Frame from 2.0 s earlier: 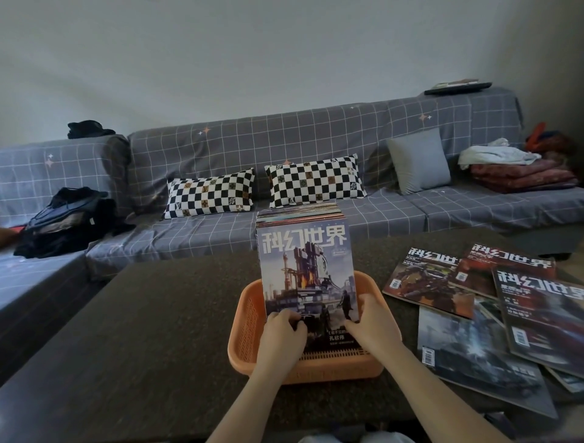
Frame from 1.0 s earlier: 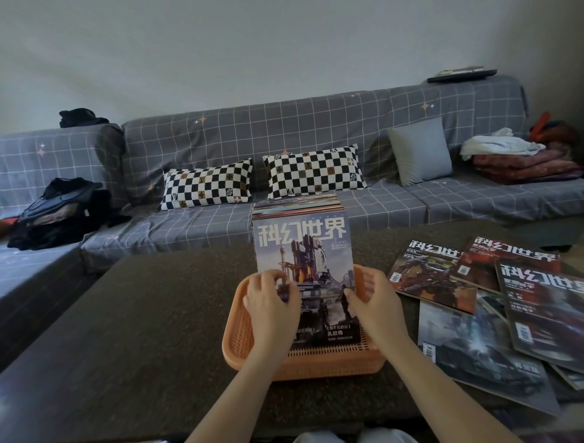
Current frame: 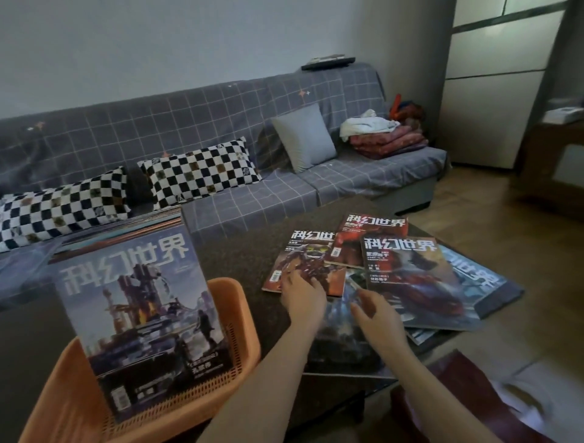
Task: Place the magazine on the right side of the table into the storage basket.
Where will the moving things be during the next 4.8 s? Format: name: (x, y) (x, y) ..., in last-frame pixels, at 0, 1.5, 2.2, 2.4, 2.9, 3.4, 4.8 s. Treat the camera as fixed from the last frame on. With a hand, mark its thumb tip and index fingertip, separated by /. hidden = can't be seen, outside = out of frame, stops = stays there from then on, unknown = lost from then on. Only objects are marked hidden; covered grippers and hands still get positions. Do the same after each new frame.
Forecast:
magazine with yellow-eyed robot cover: (306, 262) (189, 286) (140, 329) (143, 325) (148, 328) (138, 334) (138, 334)
left hand: (313, 279)/(298, 269) (147, 316)/(129, 318) (104, 373)/(88, 373) (101, 367)/(92, 365) (95, 368)/(86, 366) (174, 345)/(172, 352) (315, 347)/(291, 330)
right hand: (349, 302)/(358, 286) (258, 309)/(260, 304) (205, 331)/(207, 325) (207, 328)/(209, 324) (205, 334)/(217, 312) (215, 334)/(220, 316) (388, 375)/(394, 379)

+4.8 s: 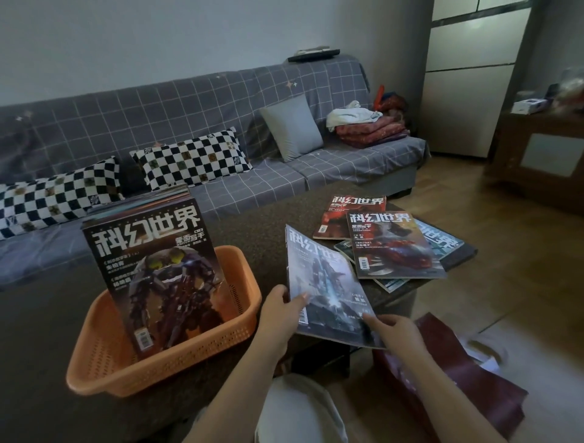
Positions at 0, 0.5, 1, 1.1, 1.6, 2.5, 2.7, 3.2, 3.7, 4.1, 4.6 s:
stack of magazines: (153, 260) (153, 260) (153, 260) (153, 260) (153, 260) (153, 260) (152, 253) (147, 241) (147, 243) (146, 246) (151, 251)
magazine with gray spaceship cover: (328, 288) (261, 267) (164, 257) (164, 258) (171, 278) (176, 286) (171, 282) (165, 270) (165, 270) (163, 276) (163, 277)
left hand: (305, 292)/(286, 284) (225, 290)/(224, 286) (140, 304)/(115, 286) (140, 309)/(112, 290) (147, 329)/(123, 320) (151, 294)/(138, 271) (145, 293)/(129, 265) (143, 284)/(120, 259) (132, 275)/(119, 255) (127, 279)/(119, 257) (132, 280)/(127, 261)
right hand: (364, 312)/(370, 317) (301, 304)/(306, 293) (211, 273)/(217, 254) (207, 276)/(212, 249) (211, 291)/(219, 274) (184, 263)/(198, 248) (183, 260)/(198, 239) (180, 260)/(189, 229) (181, 264)/(185, 243) (185, 260)/(180, 243) (182, 267)/(183, 245)

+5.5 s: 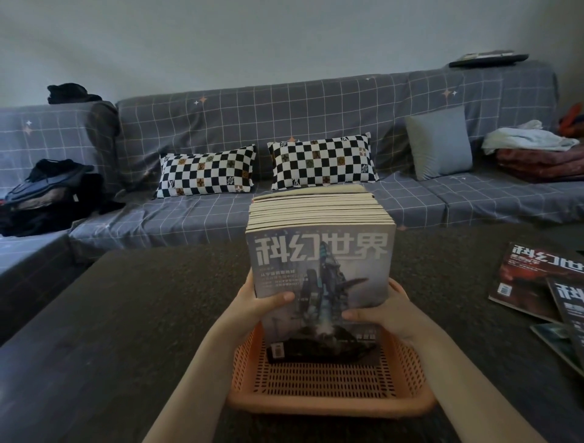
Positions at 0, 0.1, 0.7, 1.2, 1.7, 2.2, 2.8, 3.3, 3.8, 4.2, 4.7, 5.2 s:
magazine with red and tan cover: (573, 318) (573, 318) (573, 318) (573, 318) (573, 318) (573, 318) (573, 318) outside (496, 300) (374, 253) (326, 275) (322, 287)
left hand: (298, 302)/(282, 268) (299, 303)/(283, 267) (291, 299)/(246, 259) (282, 336)/(221, 301) (276, 327)/(233, 300) (407, 361)/(400, 342) outside outside (499, 358)/(500, 347) (336, 337)/(326, 296) (282, 334)/(276, 333) (277, 331)/(269, 334)
right hand: (349, 324)/(346, 277) (344, 318)/(346, 276) (340, 318)/(370, 261) (366, 327)/(398, 287) (382, 332)/(401, 295) (483, 374)/(478, 345) outside outside outside (461, 335)/(475, 298) (374, 313)/(385, 279) (374, 311)/(381, 289)

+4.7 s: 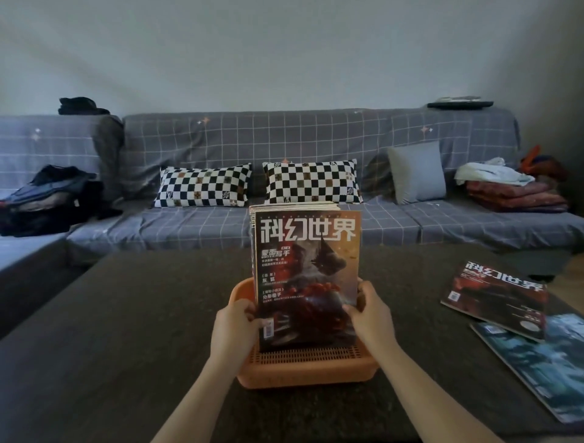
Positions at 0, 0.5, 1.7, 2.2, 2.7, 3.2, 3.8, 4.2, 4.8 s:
magazine with red and tan cover: (308, 279) (304, 289) (305, 290) (305, 290) (303, 290) (302, 287) (288, 284) stops
left hand: (268, 317)/(263, 315) (263, 317)/(257, 319) (284, 281)/(267, 258) (286, 286)/(271, 268) (291, 283)/(267, 265) (281, 311)/(266, 305) (381, 314)/(381, 314) (470, 307)/(463, 299) (470, 298)/(444, 292)
right hand: (342, 303)/(351, 278) (342, 303)/(349, 286) (318, 278)/(330, 267) (315, 279)/(323, 269) (317, 279)/(325, 271) (328, 311)/(357, 279) (420, 323)/(419, 307) (507, 322)/(509, 317) (535, 329)/(546, 329)

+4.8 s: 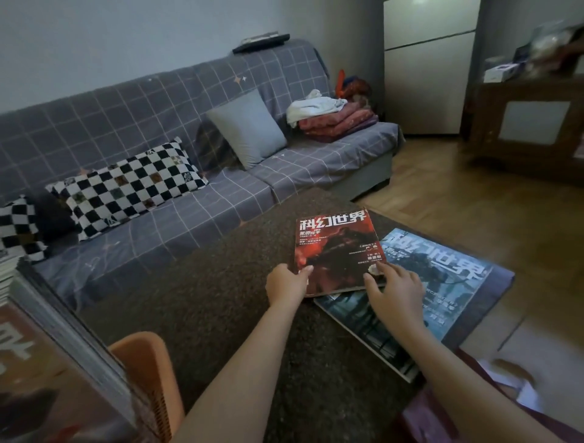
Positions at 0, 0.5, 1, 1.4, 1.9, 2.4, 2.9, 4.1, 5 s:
magazine with dark red soldier cover: (339, 252) (331, 299) (117, 396) outside outside outside outside outside outside
magazine with teal cover: (415, 292) (415, 292) (415, 292) (415, 292) (415, 292) (415, 292) (415, 292) (415, 292) (400, 304)
left hand: (308, 265)/(287, 268) (298, 329)/(282, 311) outside outside outside outside outside (266, 357)/(269, 339) (353, 324)/(338, 316)
right hand: (367, 272)/(378, 262) (379, 333)/(392, 327) (222, 433)/(216, 411) outside/(74, 430) (86, 440)/(92, 392) (98, 429)/(103, 377) (80, 441)/(85, 377) (346, 365)/(351, 339) (447, 357)/(466, 341)

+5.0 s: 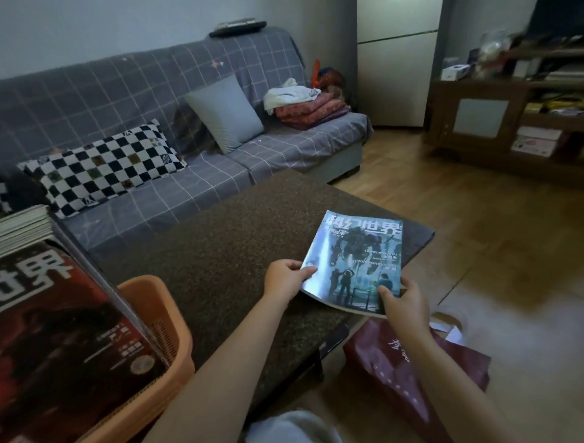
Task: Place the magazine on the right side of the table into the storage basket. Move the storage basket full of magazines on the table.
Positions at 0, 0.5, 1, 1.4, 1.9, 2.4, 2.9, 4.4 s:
orange plastic basket: (87, 384) (87, 384) (87, 384) (87, 384) (87, 384) (87, 384) (87, 384) (74, 413)
stack of magazines: (59, 306) (59, 306) (59, 306) (59, 306) (59, 306) (59, 306) (59, 306) (21, 327)
magazine with teal cover: (356, 262) (295, 257) (162, 260) (88, 275) (97, 289) (103, 321) stops
left hand: (313, 267)/(302, 264) (229, 288)/(226, 292) (6, 365)/(2, 363) outside outside outside outside outside
right hand: (379, 284)/(394, 276) (329, 298)/(340, 284) (188, 308)/(201, 287) (112, 322)/(122, 292) (131, 322)/(135, 298) (122, 338)/(128, 302) (111, 339)/(115, 299) (150, 365)/(182, 338)

